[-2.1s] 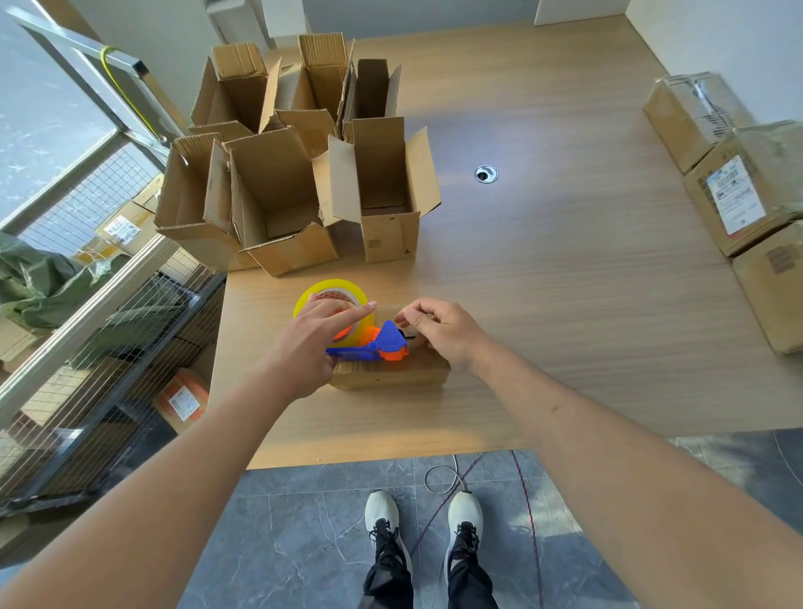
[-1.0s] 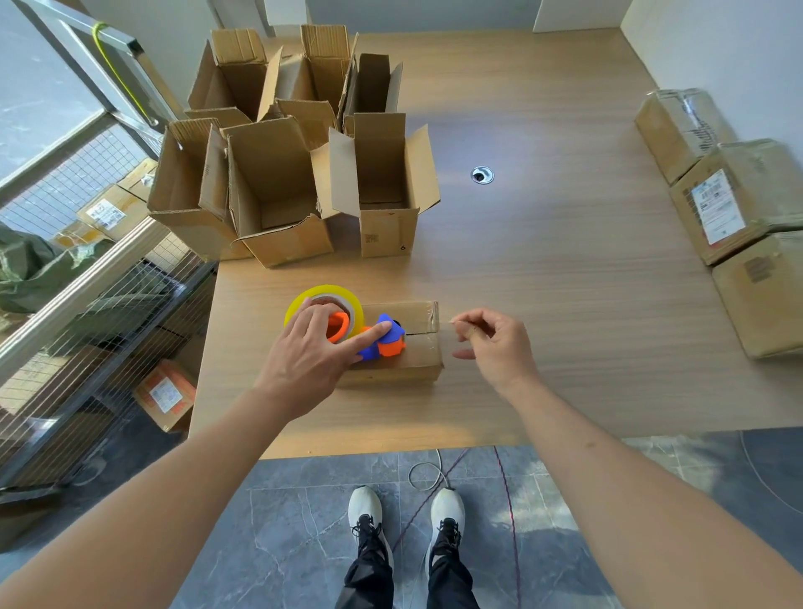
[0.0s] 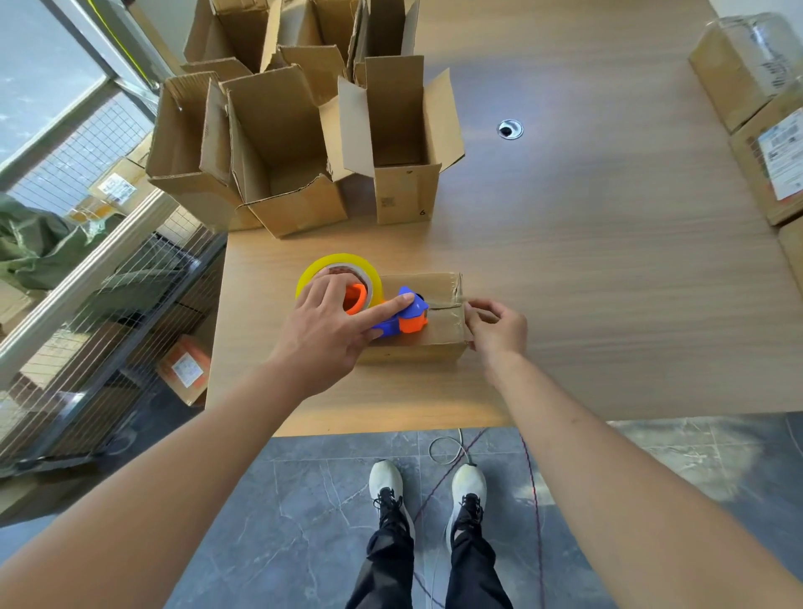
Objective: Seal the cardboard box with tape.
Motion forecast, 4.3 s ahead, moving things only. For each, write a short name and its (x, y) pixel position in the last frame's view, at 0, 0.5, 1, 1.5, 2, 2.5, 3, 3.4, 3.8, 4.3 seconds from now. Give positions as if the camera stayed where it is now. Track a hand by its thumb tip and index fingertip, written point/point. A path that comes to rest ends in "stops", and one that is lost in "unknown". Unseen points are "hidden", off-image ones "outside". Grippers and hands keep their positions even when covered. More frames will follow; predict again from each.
small closed cardboard box: (412, 324) (394, 319) (394, 313) (383, 317) (364, 313) (354, 314) (357, 314) (371, 315) (367, 299) (375, 301)
blue and orange tape dispenser with yellow roll: (360, 301) (358, 301) (362, 302) (275, 320) (261, 335) (244, 341) (256, 345) (247, 347) (216, 327) (267, 331)
left hand: (374, 319)/(399, 285) (373, 324)/(401, 287) (383, 312)/(415, 281) (297, 300)/(326, 288) (276, 318)/(300, 305) (254, 329)/(280, 313) (272, 322)/(297, 314) (259, 324)/(283, 314) (221, 327)/(243, 281) (264, 356)/(286, 308)
right hand: (461, 306)/(462, 306) (468, 300)/(474, 282) (464, 300)/(470, 282) (462, 295)/(461, 278) (422, 308)/(445, 263) (330, 305)/(384, 267) (308, 313)/(383, 267) (316, 318)/(383, 267) (357, 353)/(345, 269) (305, 317)/(317, 316)

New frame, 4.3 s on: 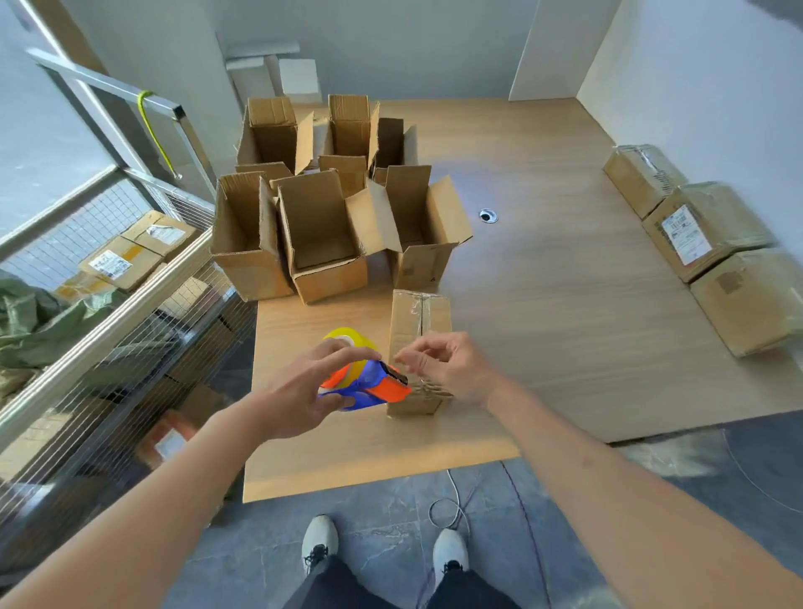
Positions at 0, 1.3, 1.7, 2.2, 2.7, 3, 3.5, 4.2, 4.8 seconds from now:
small closed cardboard box: (420, 347) (420, 347) (420, 347) (420, 347) (413, 342) (411, 343) (410, 341) (410, 343) (404, 341)
blue and orange tape dispenser with yellow roll: (356, 374) (345, 411) (316, 403) (327, 399) (317, 404) (323, 403) (297, 400) (309, 376) (313, 361)
left hand: (349, 397)/(377, 353) (350, 394)/(384, 364) (325, 387)/(353, 366) (340, 382)/(363, 362) (323, 387)/(347, 367) (333, 381)/(352, 368) (314, 379)/(326, 365) (308, 365)/(328, 337) (302, 374)/(323, 324)
right hand: (395, 358)/(396, 359) (464, 378)/(466, 383) (462, 388)/(464, 392) (451, 380)/(457, 388) (373, 389)/(374, 351) (376, 385)/(376, 350) (378, 383)/(377, 343) (430, 385)/(399, 340) (375, 379)/(377, 340)

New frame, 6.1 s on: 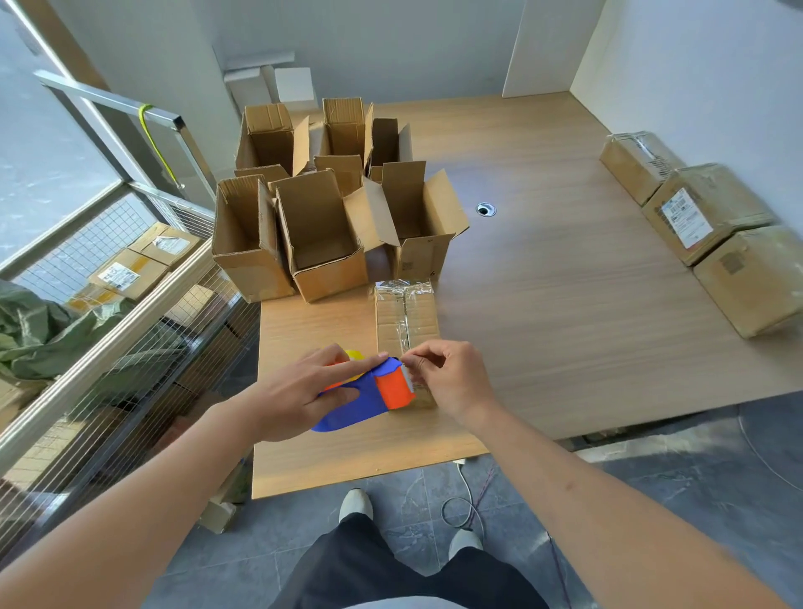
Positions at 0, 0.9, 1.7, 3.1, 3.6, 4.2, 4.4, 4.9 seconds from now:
blue and orange tape dispenser with yellow roll: (360, 393) (337, 400) (338, 394) (317, 408) (320, 407) (316, 399) stops
left hand: (354, 387)/(382, 349) (345, 379)/(368, 362) (344, 373)/(366, 359) (325, 387)/(347, 371) (328, 387)/(349, 376) (324, 381)/(334, 357) (337, 393)/(338, 359) (338, 396)/(339, 364)
right hand: (408, 360)/(404, 364) (455, 376)/(453, 381) (409, 388)/(394, 350) (402, 384)/(391, 349) (404, 384)/(391, 349) (385, 385)/(386, 354) (379, 382)/(390, 362) (365, 377)/(394, 359)

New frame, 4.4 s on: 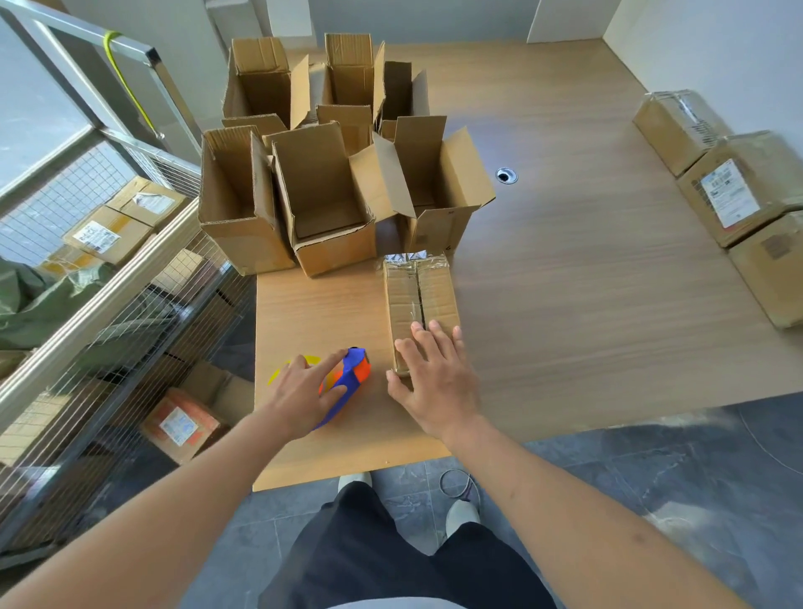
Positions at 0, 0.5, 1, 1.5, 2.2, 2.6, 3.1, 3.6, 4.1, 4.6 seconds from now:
small closed cardboard box: (422, 314) (421, 313) (424, 321) (424, 314) (427, 322) (435, 327) (451, 340) (450, 339) (469, 345) (468, 344)
left hand: (345, 383)/(345, 345) (346, 386)/(347, 349) (387, 365)/(386, 334) (408, 377)/(401, 346) (408, 385)/(405, 345) (411, 393)/(412, 348) (455, 409)/(445, 375) (443, 368)/(451, 370) (427, 362)/(426, 333) (441, 378)/(422, 351)
right hand: (394, 374)/(406, 351) (377, 367)/(409, 347) (403, 407)/(411, 331) (434, 372)/(419, 336) (470, 381)/(441, 348) (479, 387)/(455, 347) (522, 378)/(504, 346) (449, 402)/(502, 328) (527, 359)/(495, 309) (514, 363)/(492, 309)

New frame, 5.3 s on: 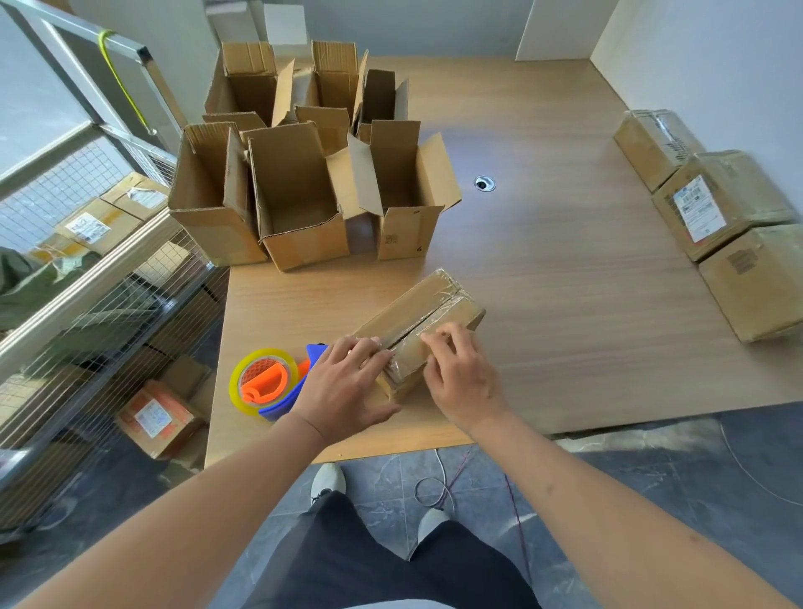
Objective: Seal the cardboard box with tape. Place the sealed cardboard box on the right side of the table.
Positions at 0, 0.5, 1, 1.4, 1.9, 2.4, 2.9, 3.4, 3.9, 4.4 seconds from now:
small closed cardboard box: (415, 330) (399, 323) (396, 323) (395, 321) (394, 320) (389, 318) (391, 316) (382, 320) (416, 266) (609, 255)
left hand: (397, 407)/(384, 358) (376, 374)/(385, 365) (382, 378)/(381, 350) (380, 379)/(378, 352) (364, 377)/(385, 352) (367, 368)/(387, 361) (329, 342)/(337, 301) (314, 308)/(314, 268) (354, 234)/(362, 195) (522, 200)/(522, 142)
right hand: (433, 360)/(430, 335) (393, 385)/(412, 332) (441, 366)/(412, 321) (409, 378)/(412, 326) (392, 380)/(412, 319) (378, 386)/(410, 322) (370, 375)/(383, 305) (354, 334)/(383, 275) (380, 258)/(427, 202) (562, 235)/(628, 154)

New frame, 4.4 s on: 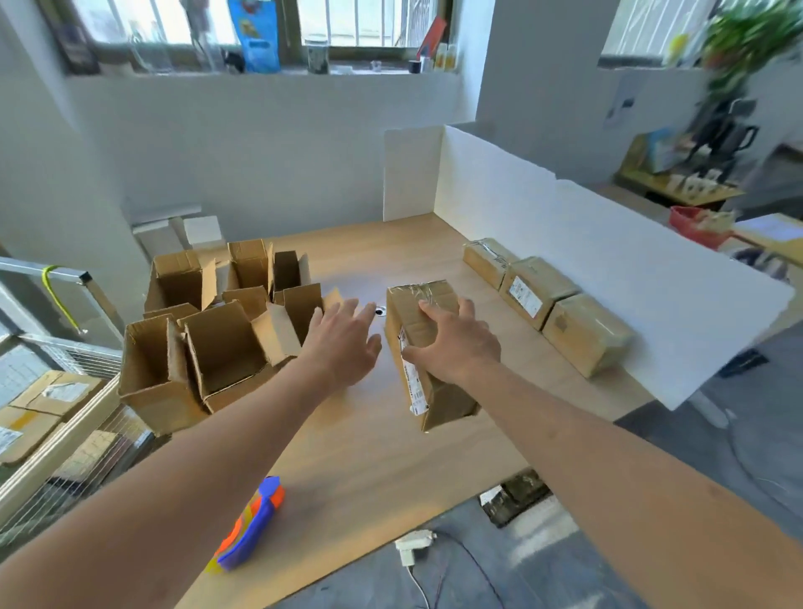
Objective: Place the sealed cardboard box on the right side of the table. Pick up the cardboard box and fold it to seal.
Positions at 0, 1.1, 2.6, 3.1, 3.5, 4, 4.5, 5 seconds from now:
small closed cardboard box: (432, 352) (518, 287) (460, 280) (460, 278) (466, 257) stops
left hand: (378, 333)/(371, 301) (494, 245)/(481, 230) (448, 254)/(437, 249) (454, 253)/(444, 247) (466, 239)/(453, 234) (484, 250)/(463, 248) (432, 290)/(406, 283) (329, 347)/(315, 340)
right hand: (401, 348)/(424, 298) (521, 252)/(532, 228) (461, 252)/(466, 240) (467, 245)/(467, 238) (481, 233)/(477, 235) (499, 239)/(487, 241) (445, 274)/(430, 271) (348, 339)/(351, 339)

